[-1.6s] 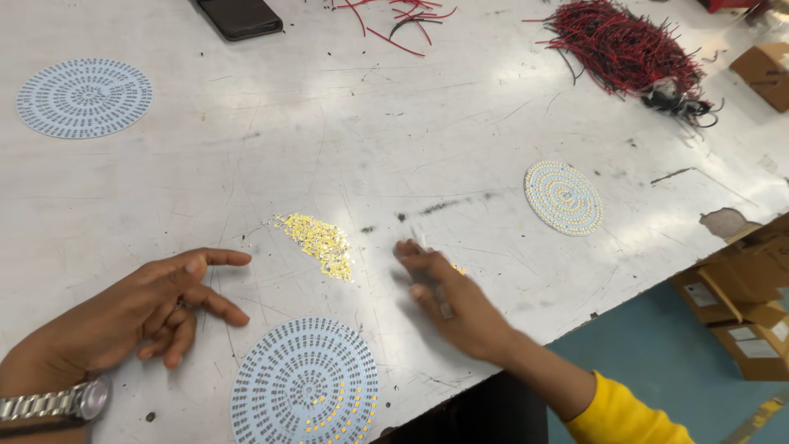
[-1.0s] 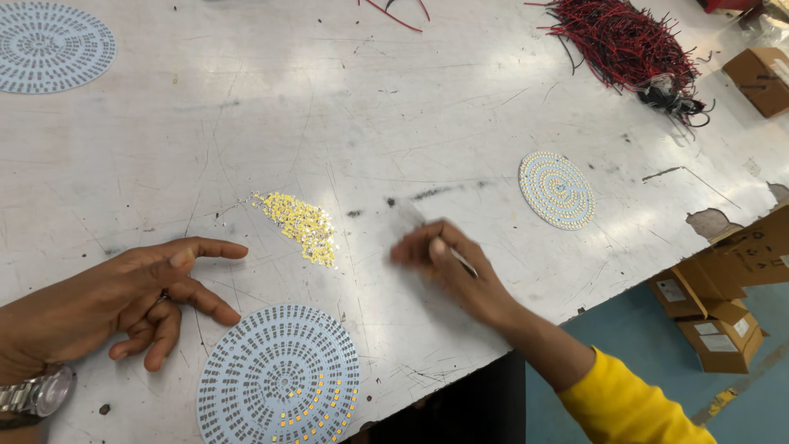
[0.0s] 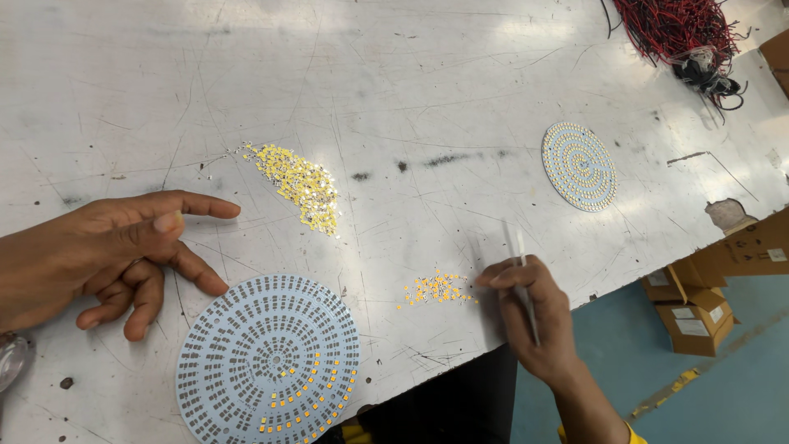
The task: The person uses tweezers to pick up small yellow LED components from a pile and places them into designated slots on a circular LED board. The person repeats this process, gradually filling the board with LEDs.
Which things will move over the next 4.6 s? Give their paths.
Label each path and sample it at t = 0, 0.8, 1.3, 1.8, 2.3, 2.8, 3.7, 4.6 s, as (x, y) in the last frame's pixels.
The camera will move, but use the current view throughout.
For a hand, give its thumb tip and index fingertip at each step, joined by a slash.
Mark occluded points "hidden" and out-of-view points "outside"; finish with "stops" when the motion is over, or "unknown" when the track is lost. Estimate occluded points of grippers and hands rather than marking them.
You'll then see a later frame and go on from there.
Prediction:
metal tweezers: (525, 284) (525, 281) (514, 275) (524, 271) (505, 266) (524, 284) (568, 302) (491, 261)
left hand: (207, 208)/(214, 217) (205, 208)/(209, 215) (209, 210)/(209, 215) (210, 206)/(213, 213) (208, 204)/(210, 213) (210, 206)/(213, 213) (204, 206)/(221, 206) (84, 121)/(142, 136)
right hand: (509, 291)/(499, 284) (512, 292)/(501, 283) (480, 289)/(491, 281) (490, 282)/(506, 285) (495, 282)/(494, 275) (505, 295)/(513, 298) (557, 285)/(557, 279) (482, 266)/(477, 224)

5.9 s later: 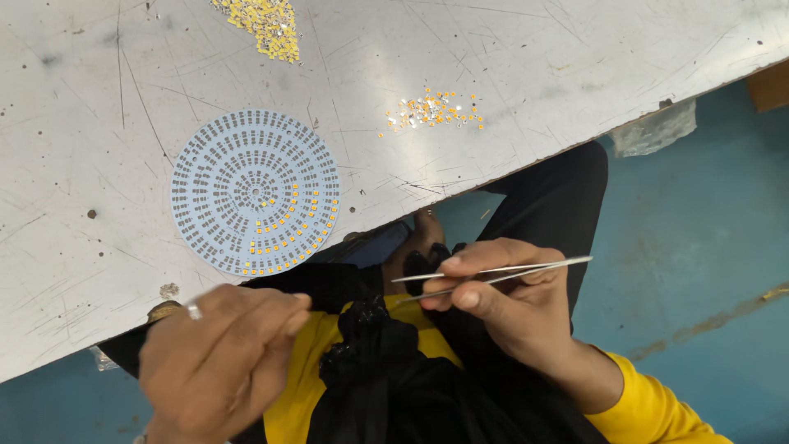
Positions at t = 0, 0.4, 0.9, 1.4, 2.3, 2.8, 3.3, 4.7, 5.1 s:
metal tweezers: (499, 274) (458, 313) (643, 189) (610, 171) (608, 165) (510, 156) (606, 199) (532, 228) (516, 228)
partly filled circular LED board: (255, 194) (255, 194) (255, 194) (255, 194) (255, 194) (249, 161) (266, 171) (265, 190) (265, 190)
left hand: (306, 290)/(302, 287) (381, 330)/(358, 317) (122, 100)/(88, 56) (88, 301)/(162, 240) (195, 10)/(224, 75) (159, 27)/(243, 79) (224, 51)/(288, 75) (194, 49)/(271, 87) (187, 69)/(268, 108)
right hand: (450, 300)/(438, 270) (416, 341)/(401, 302) (620, 202)/(604, 173) (592, 165)/(580, 159) (631, 153)/(588, 136) (553, 153)/(507, 142) (613, 193)/(585, 165) (522, 225)/(523, 210) (494, 219)/(500, 199)

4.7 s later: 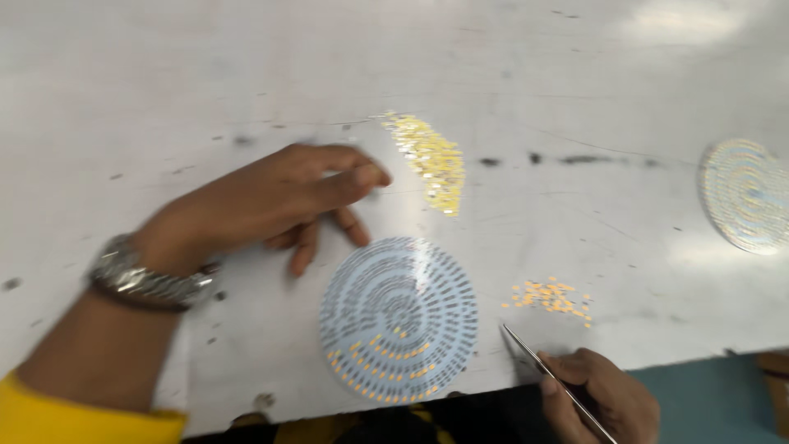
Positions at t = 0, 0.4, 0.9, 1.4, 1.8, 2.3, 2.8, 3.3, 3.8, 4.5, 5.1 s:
metal tweezers: (558, 384) (551, 384) (550, 382) (535, 391) (460, 401) (453, 402) (527, 416) (525, 346) (510, 333) (559, 348) (551, 362)
small yellow LED chip: hidden (494, 313) (494, 313) (488, 326) (425, 340) (416, 335) hidden hidden hidden hidden hidden
left hand: (371, 169)/(384, 188) (357, 181)/(372, 202) (355, 185)/(368, 201) (355, 179)/(377, 192) (360, 177)/(387, 185) (360, 179)/(383, 187) (339, 149)/(360, 167) (238, 122)/(305, 148) (228, 17)/(278, 78) (335, 123)/(357, 161) (344, 147)/(356, 183)
right hand: (549, 376)/(553, 362) (531, 366)/(541, 349) (529, 366)/(540, 350) (524, 377)/(531, 367) (458, 403)/(465, 387) (446, 398)/(454, 389) (508, 403)/(497, 383) (521, 332)/(509, 326) (499, 321)/(488, 315) (540, 326)/(545, 317) (529, 343)/(539, 329)

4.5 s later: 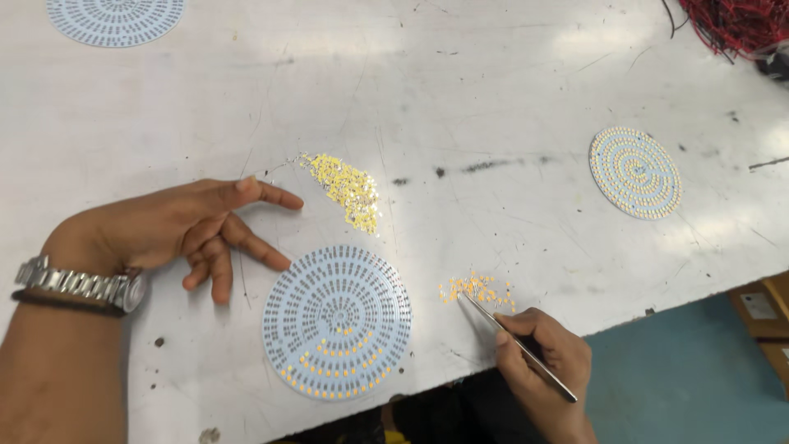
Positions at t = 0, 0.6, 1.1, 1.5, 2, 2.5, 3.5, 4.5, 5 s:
metal tweezers: (519, 347) (513, 362) (478, 377) (469, 370) (472, 375) (534, 361) (529, 357) (468, 370) (445, 362)
partly filled circular LED board: (337, 322) (337, 322) (337, 322) (337, 322) (337, 322) (338, 328) (335, 340) stops
small yellow LED chip: hidden (451, 319) (414, 335) (397, 335) (394, 337) hidden hidden hidden hidden
small yellow LED chip: hidden hidden hidden hidden hidden (462, 312) (460, 313) (392, 346) hidden
left hand: (261, 176)/(299, 207) (273, 195)/(300, 227) (268, 196)/(313, 217) (290, 194)/(327, 205) (285, 194)/(327, 208) (310, 203)/(351, 207) (316, 209)/(354, 210) (347, 220)/(374, 223) (323, 205)/(351, 207)
right hand: (498, 329)/(502, 320) (491, 347)/(497, 331) (459, 368)/(466, 353) (444, 367)/(448, 350) (452, 371)/(454, 353) (508, 348)/(513, 336) (506, 351)/(510, 335) (446, 379)/(441, 353) (422, 363)/(423, 346)

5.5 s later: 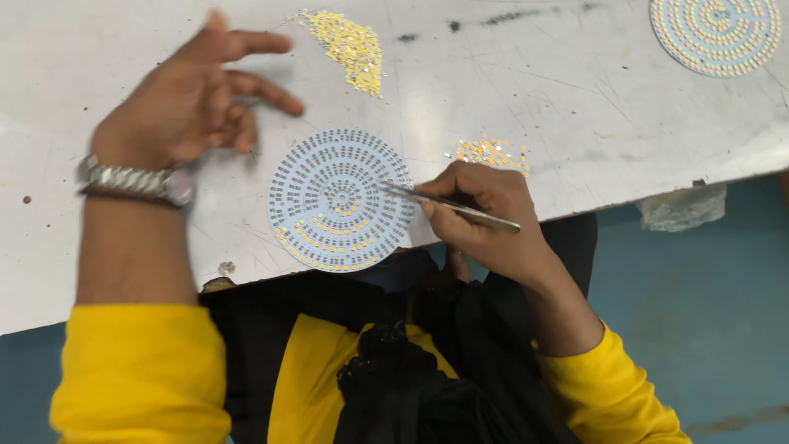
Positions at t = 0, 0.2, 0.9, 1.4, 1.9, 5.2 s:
metal tweezers: (451, 206) (474, 221) (506, 197) (602, 271) (536, 263) (482, 233)
partly filled circular LED board: (341, 200) (341, 200) (358, 170) (439, 113) stops
left hand: (214, 14)/(287, 45) (139, 85)/(212, 103) (176, 104)/(236, 112) (273, 21)/(317, 62) (305, 60)/(344, 98) unknown
right hand: (428, 206)/(424, 203) (452, 217)/(448, 212) (502, 189)/(493, 192) (574, 255)/(576, 248) (517, 249)/(528, 241) (470, 226)/(475, 217)

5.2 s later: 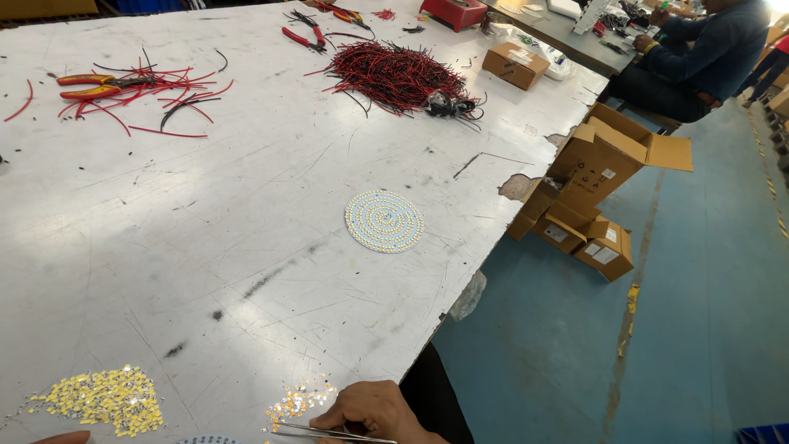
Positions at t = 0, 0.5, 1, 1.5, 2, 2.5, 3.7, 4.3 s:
metal tweezers: (334, 434) (335, 431) (336, 429) (341, 427) (350, 436) (374, 423) outside outside
partly filled circular LED board: (207, 440) (207, 440) (207, 440) (207, 440) (207, 440) outside outside outside
right hand: (320, 437)/(320, 424) (320, 439)/(319, 423) (326, 440)/(322, 421) (330, 440)/(328, 423) outside/(332, 436) (363, 436)/(358, 425) outside/(373, 439) outside

